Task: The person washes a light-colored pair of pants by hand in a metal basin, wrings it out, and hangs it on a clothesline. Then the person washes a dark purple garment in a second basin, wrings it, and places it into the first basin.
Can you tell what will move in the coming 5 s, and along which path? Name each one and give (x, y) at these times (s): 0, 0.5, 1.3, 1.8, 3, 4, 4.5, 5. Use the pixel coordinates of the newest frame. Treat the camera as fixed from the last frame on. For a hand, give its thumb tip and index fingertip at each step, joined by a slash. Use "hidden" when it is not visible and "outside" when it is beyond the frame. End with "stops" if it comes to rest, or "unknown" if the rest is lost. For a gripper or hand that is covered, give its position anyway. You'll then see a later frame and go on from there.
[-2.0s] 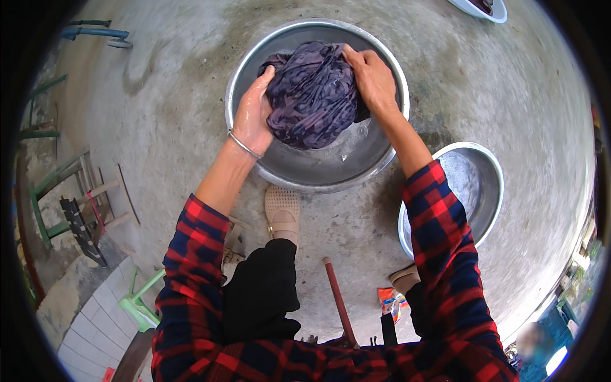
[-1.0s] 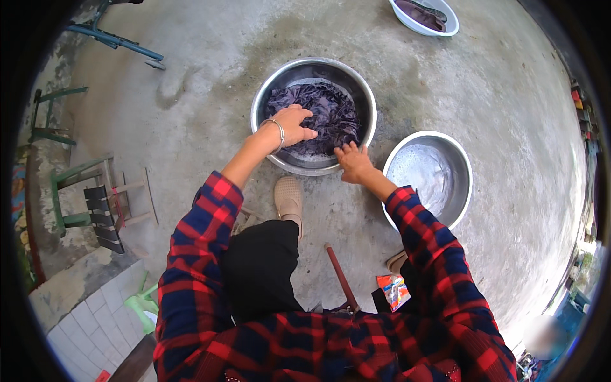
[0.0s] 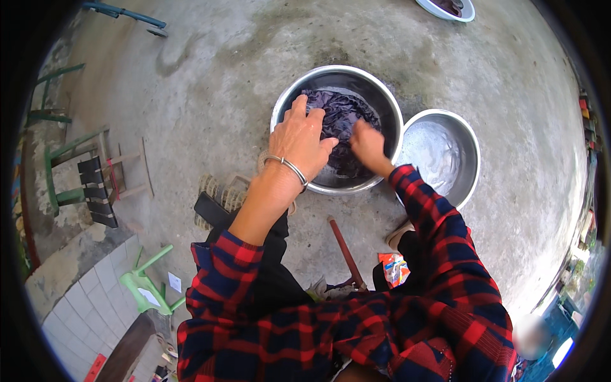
dark purple patterned garment: (339, 126) (321, 177) (455, 258) (478, 232) (444, 170) (451, 198) (455, 191) (389, 115)
left hand: (330, 142)/(319, 113) (330, 146)/(324, 122) (369, 144)/(380, 120) (381, 139)/(375, 98) (351, 72)/(323, 37) (313, 84)/(329, 75) (359, 71)/(350, 73) (461, 60)/(454, 63)
right hand: (355, 135)/(359, 131) (355, 130)/(354, 122) (401, 145)/(410, 117) (389, 158)/(397, 138) (453, 145)/(465, 135) (474, 140)/(476, 131) (457, 135)/(467, 132) (407, 148)/(428, 133)

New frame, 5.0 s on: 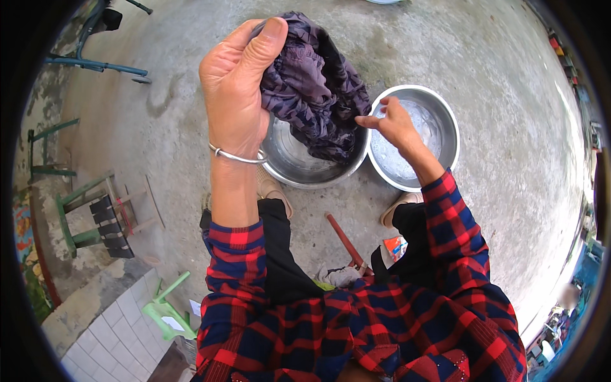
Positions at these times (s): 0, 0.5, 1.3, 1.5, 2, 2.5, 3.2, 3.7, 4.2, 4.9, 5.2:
dark purple patterned garment: (313, 88) (303, 86) (342, 110) (349, 109) (345, 107) (358, 134) (360, 140) (359, 137) (360, 138) (360, 136) (352, 132)
left hand: (276, 23)/(291, 26) (218, 50)/(212, 33) (263, 110)/(272, 103) (268, 103)/(272, 99) (240, 93)/(234, 90) (310, 119)/(313, 90) (354, 113)/(352, 108) (347, 113)/(346, 108) (356, 115)/(358, 110) (352, 111)/(355, 107) (341, 105)/(346, 102)
right hand: (359, 118)/(380, 103) (384, 97)/(386, 92) (441, 84)/(440, 70) (442, 87)/(441, 75) (437, 87)/(432, 74) (379, 108)/(368, 108) (370, 115)/(367, 115) (374, 111)/(373, 113) (370, 111)/(369, 112) (373, 109)/(371, 104) (375, 117)/(374, 104)

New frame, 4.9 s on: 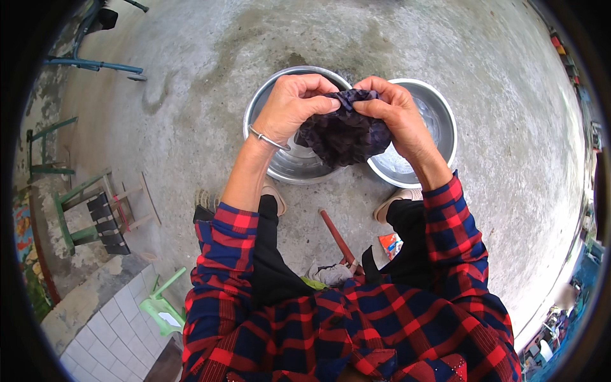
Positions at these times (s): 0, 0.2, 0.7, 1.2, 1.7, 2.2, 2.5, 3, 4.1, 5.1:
dark purple patterned garment: (344, 130) (335, 126) (332, 132) (335, 131) (333, 128) (344, 123) (353, 119) (339, 106) (341, 107) (346, 135)
left hand: (335, 104)/(339, 100) (324, 99)/(329, 95) (333, 107)/(336, 106) (335, 107)/(338, 103) (333, 107)/(342, 95) (321, 126)/(323, 101) (313, 116)/(311, 107) (267, 74)/(266, 62) (281, 93)/(277, 83) (346, 123)/(353, 118)
right hand: (357, 102)/(355, 96) (359, 110)/(359, 96) (358, 107)/(359, 97) (361, 106)/(362, 106) (362, 105)/(361, 108) (379, 99)/(371, 98) (406, 90)/(399, 88) (423, 87)/(426, 87) (401, 82)/(398, 82) (363, 105)/(363, 109)

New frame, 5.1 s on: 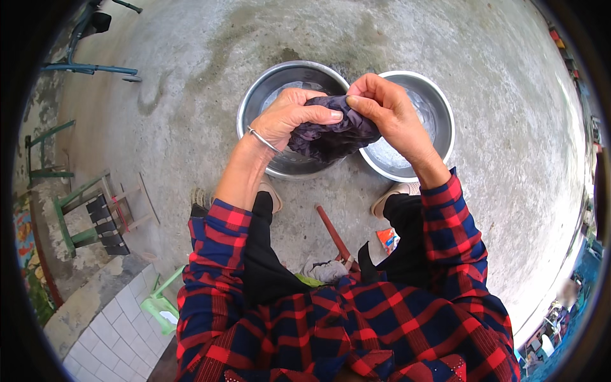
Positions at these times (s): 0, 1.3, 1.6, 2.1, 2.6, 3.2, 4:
dark purple patterned garment: (334, 130) (344, 118) (335, 122) (341, 116) (351, 113) (356, 105) (338, 103)
left hand: (334, 117)/(342, 113) (334, 118)/(340, 101) (327, 107)/(333, 97) (326, 113)/(330, 91) (316, 114)/(313, 114) (298, 109)/(304, 91) (247, 83)/(239, 66)
right hand: (350, 99)/(351, 103) (365, 98)/(362, 96) (364, 106)/(361, 104) (367, 97)/(365, 94) (398, 90)/(394, 84) (426, 82)/(423, 78) (447, 79)/(444, 73)

